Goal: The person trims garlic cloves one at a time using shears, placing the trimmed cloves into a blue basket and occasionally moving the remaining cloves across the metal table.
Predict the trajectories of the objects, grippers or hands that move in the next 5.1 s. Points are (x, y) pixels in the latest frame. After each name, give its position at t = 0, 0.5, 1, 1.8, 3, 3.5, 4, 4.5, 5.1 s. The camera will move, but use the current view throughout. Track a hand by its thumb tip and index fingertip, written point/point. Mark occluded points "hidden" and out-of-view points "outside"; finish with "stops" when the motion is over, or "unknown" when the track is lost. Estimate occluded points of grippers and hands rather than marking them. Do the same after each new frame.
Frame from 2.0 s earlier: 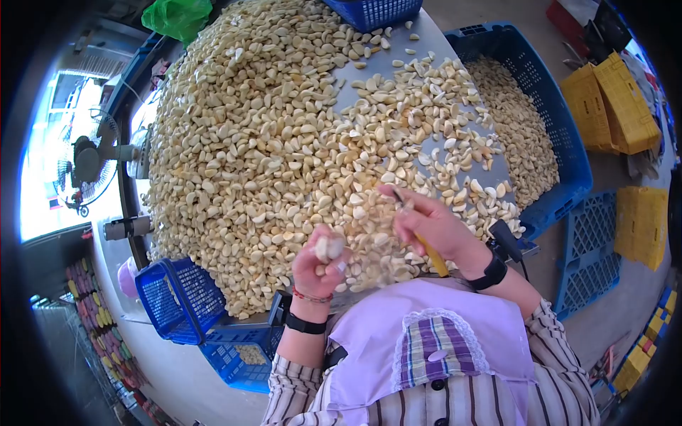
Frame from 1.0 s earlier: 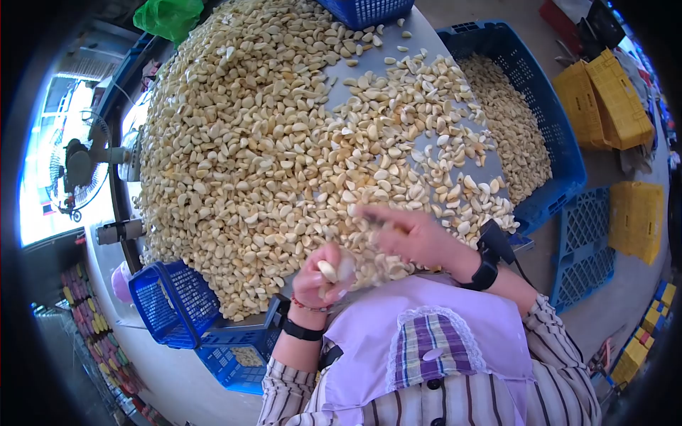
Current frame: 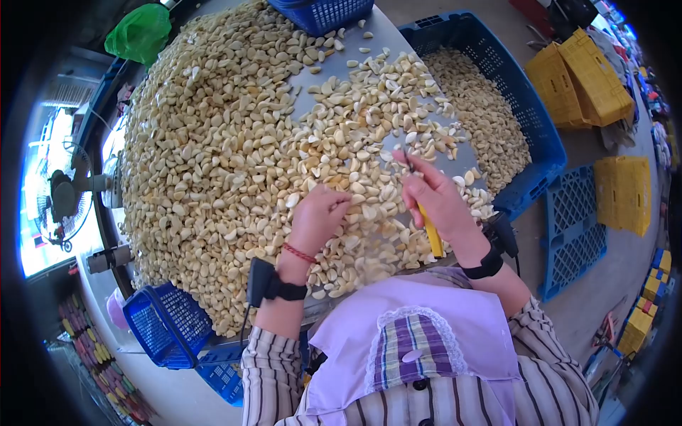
yellow-handled cutter: (423, 209) (424, 209) (414, 208) (492, 159) (399, 228) (369, 252) (452, 170) (407, 199) (316, 286)
handful of garlic cloves: hidden hidden (256, 234) hidden (348, 227) (227, 251) (245, 267) (263, 282) (278, 298)
left hand: (344, 206)/(345, 196) (366, 196)/(358, 189) (239, 225)/(245, 221) (375, 226)/(371, 225) (368, 227)/(362, 220) (217, 249)/(215, 231) (269, 284)/(267, 283) (267, 282)/(268, 272) (294, 291)/(281, 283)
right hand: (406, 180)/(396, 160) (406, 183)/(398, 164) (392, 204)/(385, 180) (472, 146)/(480, 126) (378, 241)/(362, 197) (361, 267)/(331, 236) (443, 167)/(423, 148) (383, 202)/(380, 171) (305, 304)/(279, 268)

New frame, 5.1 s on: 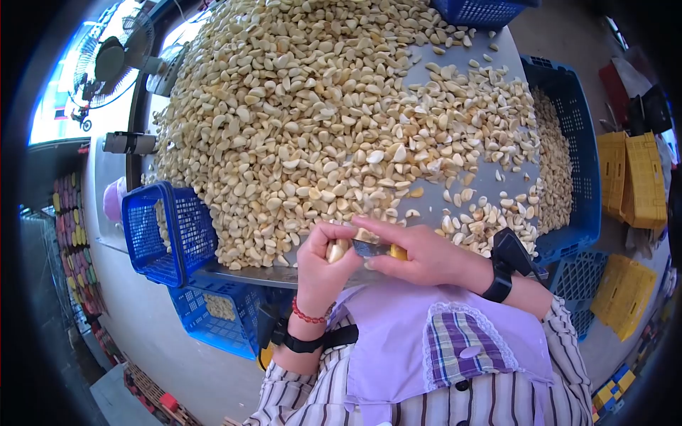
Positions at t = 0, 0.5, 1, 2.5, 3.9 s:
yellow-handled cutter: (394, 251) (442, 226) (432, 227) (407, 220) (422, 219)
handful of garlic cloves: (338, 249) (154, 251) hidden hidden hidden
left hand: (359, 248)/(349, 234) (139, 247)/(140, 237) (274, 213)/(270, 197) (296, 194)/(292, 182) (290, 172)/(298, 177)
right hand: (375, 266)/(358, 218) (426, 199)/(409, 177) (416, 201)/(400, 183) (389, 226)/(378, 200) (401, 224)/(394, 186)

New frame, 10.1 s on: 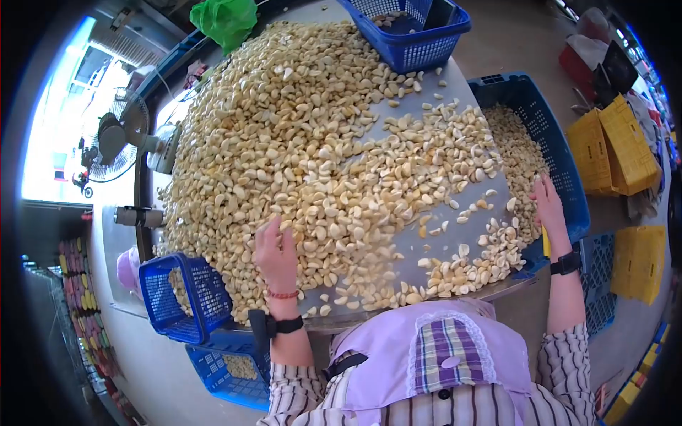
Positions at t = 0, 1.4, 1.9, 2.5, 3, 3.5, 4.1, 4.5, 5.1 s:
yellow-handled cutter: (545, 226) (433, 250) (431, 253) (415, 257) (431, 247) (442, 236) (401, 248) (421, 254) (407, 248)
handful of garlic cloves: hidden (312, 199) (332, 213) (363, 235) hidden hidden (365, 234) (295, 216) (345, 252)
left hand: (288, 233)/(278, 218) (328, 193)/(320, 187) (338, 182)/(333, 177) (363, 232)/(364, 219) (347, 172)/(333, 168) (279, 180)/(268, 175) (354, 228)/(359, 230) (293, 202)/(295, 197) (329, 232)/(341, 233)
right hand: (532, 188)/(540, 176) (421, 224)/(414, 200) (419, 217)/(406, 210) (394, 236)/(382, 212) (417, 213)/(405, 201) (446, 195)/(421, 200) (385, 251)/(378, 214) (403, 226)/(388, 213) (389, 250)/(379, 217)

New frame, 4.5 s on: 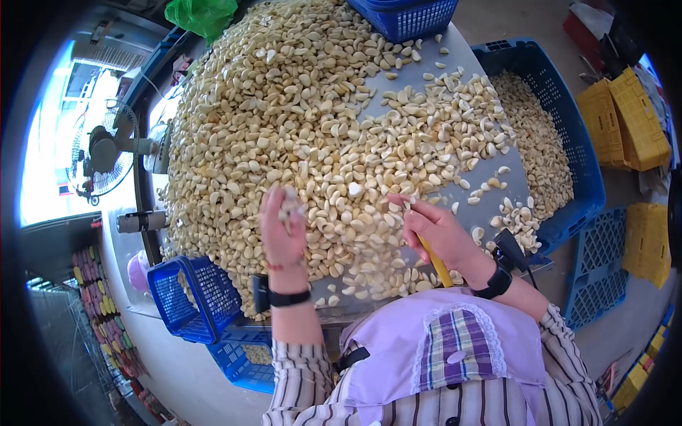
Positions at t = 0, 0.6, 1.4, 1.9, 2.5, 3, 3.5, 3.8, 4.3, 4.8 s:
yellow-handled cutter: (428, 247) (412, 243) (429, 248) (413, 255) (464, 228) (448, 235) (433, 247) (401, 263) (414, 250) (426, 258)
handful of garlic cloves: (290, 211) (343, 251) (363, 264) (375, 271) (252, 279) hidden hidden hidden hidden hidden
handful of garlic cloves: hidden hidden hidden hidden hidden hidden hidden hidden (340, 272) (317, 226)
left hand: (286, 197)/(288, 190) (324, 232)/(338, 230) (361, 202)/(363, 200) (371, 239)/(378, 238) (234, 263)/(236, 268) (221, 251)/(209, 246) (335, 237)/(334, 232) (353, 253)/(351, 242) (338, 266)/(336, 263) (322, 226)/(318, 220)
right hand: (407, 217)/(390, 202) (392, 247)/(380, 209) (408, 225)/(402, 192) (392, 268)/(389, 208) (459, 185)/(434, 175) (451, 187)/(419, 198) (417, 213)/(399, 208) (384, 268)/(372, 226) (396, 255)/(378, 227) (403, 235)/(391, 209)

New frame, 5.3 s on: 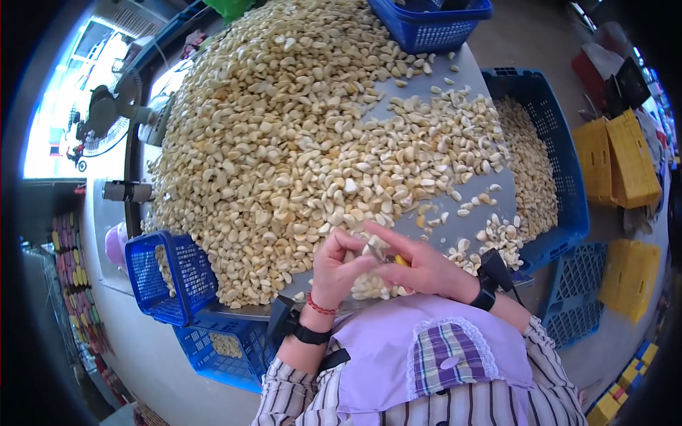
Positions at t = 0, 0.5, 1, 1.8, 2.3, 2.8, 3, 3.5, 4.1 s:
yellow-handled cutter: (401, 260) (403, 253) (437, 252) (416, 242) (471, 230) (433, 234) (434, 238) (465, 230) (436, 241)
handful of garlic cloves: (368, 250) (368, 243) (373, 238) (382, 229) (389, 222) (397, 216) (403, 220) (400, 220) (395, 220)
left hand: (372, 258)/(359, 248) (367, 254)/(360, 244) (353, 191)/(351, 177) (378, 227)/(379, 225) (366, 169)/(364, 161) (401, 224)/(392, 211) (405, 231)/(394, 218) (383, 189)/(384, 178) (391, 222)/(392, 214)
right hand: (383, 271)/(369, 222) (383, 264)/(370, 222) (423, 211)/(409, 195) (400, 242)/(389, 208) (469, 190)/(453, 175) (417, 236)/(415, 192) (418, 237)/(405, 201) (461, 196)/(448, 175) (418, 244)/(418, 200)

